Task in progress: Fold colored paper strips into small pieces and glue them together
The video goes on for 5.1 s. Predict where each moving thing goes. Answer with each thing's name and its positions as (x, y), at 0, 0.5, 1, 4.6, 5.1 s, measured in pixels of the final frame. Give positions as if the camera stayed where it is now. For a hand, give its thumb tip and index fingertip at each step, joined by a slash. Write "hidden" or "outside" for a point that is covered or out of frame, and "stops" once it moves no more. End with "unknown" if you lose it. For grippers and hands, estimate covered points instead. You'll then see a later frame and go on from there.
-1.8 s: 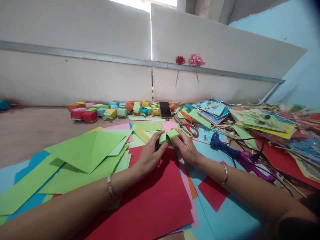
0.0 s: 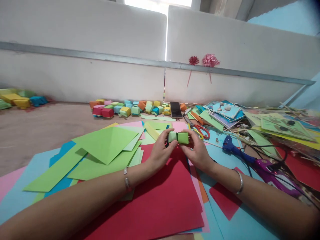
folded green paper box piece: (178, 138) (179, 138) (178, 140) hidden (209, 204)
creased bright green paper square: (107, 143) (107, 143) (107, 143) (160, 153) (146, 128)
right hand: (180, 144)/(181, 132) (181, 144)/(181, 132) (186, 150)/(182, 131) (170, 170)/(171, 174) (157, 133)/(155, 134)

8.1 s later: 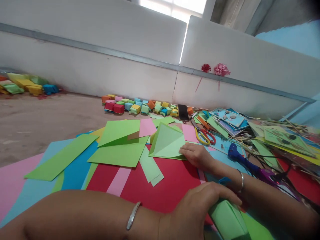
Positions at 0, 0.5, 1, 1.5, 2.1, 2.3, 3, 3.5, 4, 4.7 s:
folded green paper box piece: (233, 222) (208, 167) (198, 152) (199, 153) (200, 153) (198, 153) (197, 155) (198, 155) (201, 153) (200, 153)
left hand: outside/(243, 214) (210, 178)/(204, 157) (201, 153)/(195, 145) (197, 153)/(194, 143) (196, 151)/(193, 142) (196, 153)/(194, 143) (197, 161)/(194, 146) (199, 161)/(196, 146) (199, 152)/(198, 144) (197, 151)/(195, 146)
right hand: (184, 152)/(179, 155) (205, 136)/(198, 135) (202, 163)/(200, 144) (203, 162)/(201, 146) (203, 162)/(201, 147) (203, 161)/(201, 146) (204, 160)/(199, 145) (205, 160)/(200, 145) (212, 153)/(203, 146) (210, 154)/(202, 143)

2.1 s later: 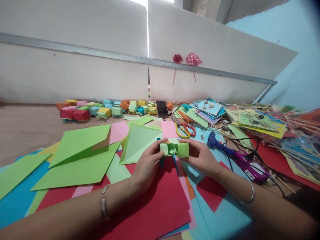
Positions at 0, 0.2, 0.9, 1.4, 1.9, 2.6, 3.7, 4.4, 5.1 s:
left hand: (168, 149)/(168, 139) (169, 151)/(168, 140) (172, 159)/(169, 143) (173, 159)/(171, 143) (170, 150)/(171, 141) (169, 149)/(168, 143) (167, 146)/(165, 136) (172, 152)/(169, 141) (175, 159)/(171, 143)
right hand: (178, 159)/(176, 143) (179, 157)/(176, 142) (178, 157)/(174, 142) (179, 156)/(175, 141) (184, 148)/(178, 141) (183, 149)/(177, 139) (180, 158)/(177, 146) stops

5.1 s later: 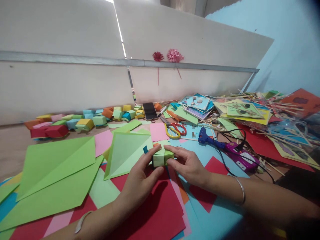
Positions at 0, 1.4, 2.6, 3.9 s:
folded green paper box piece: (163, 157) (161, 167) (166, 153) (162, 160)
left hand: (163, 164)/(160, 147) (155, 176)/(160, 144) (162, 164)/(153, 145) (160, 159)/(159, 152)
right hand: (168, 161)/(161, 146) (171, 170)/(157, 155) (170, 159)/(168, 148) (167, 162)/(157, 153)

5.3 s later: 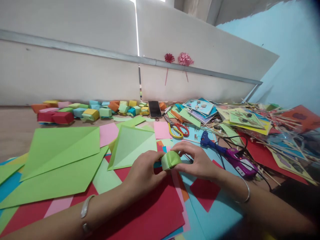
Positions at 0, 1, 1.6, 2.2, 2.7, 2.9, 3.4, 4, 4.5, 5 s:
folded green paper box piece: (170, 160) (171, 151) stops
left hand: (167, 170)/(169, 162) (169, 161)/(167, 154) (167, 156)/(169, 149) (167, 158)/(162, 153) (165, 152)/(169, 150) (166, 152)/(169, 151) (167, 155)/(163, 155) stops
right hand: (173, 167)/(170, 155) (180, 151)/(176, 139) (176, 154)/(173, 138) (174, 162)/(171, 138) (170, 163)/(171, 138) stops

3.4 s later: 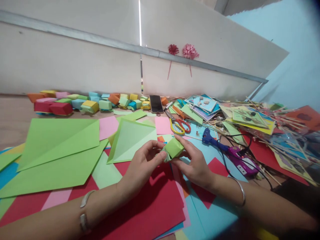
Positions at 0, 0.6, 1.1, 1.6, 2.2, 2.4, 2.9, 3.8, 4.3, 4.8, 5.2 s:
folded green paper box piece: (173, 149) (173, 148) (173, 149) (174, 148) (174, 148) (175, 147) (174, 147) (230, 83) (228, 103) stops
pale green paper square: (133, 139) (133, 139) (133, 139) (133, 139) (133, 139) (133, 139) (133, 139) (133, 139) (133, 139) (123, 143) (147, 101)
left hand: (169, 151)/(165, 151) (169, 154)/(163, 151) (170, 155)/(163, 153) (168, 154)/(163, 152) (167, 152)/(162, 154) (166, 151)/(161, 154) (169, 157)/(170, 149) (172, 169)/(174, 171) (178, 207)/(173, 211) (177, 209)/(170, 210) (175, 177)/(175, 174)
right hand: (170, 160)/(172, 135) (171, 159)/(173, 135) (173, 159)/(172, 135) (171, 158)/(173, 135) (176, 155)/(173, 134) (179, 151)/(174, 134) (177, 153)/(174, 136) (231, 103)/(238, 83) (162, 135)/(156, 133) (143, 135)/(136, 127) (166, 106)/(168, 114)

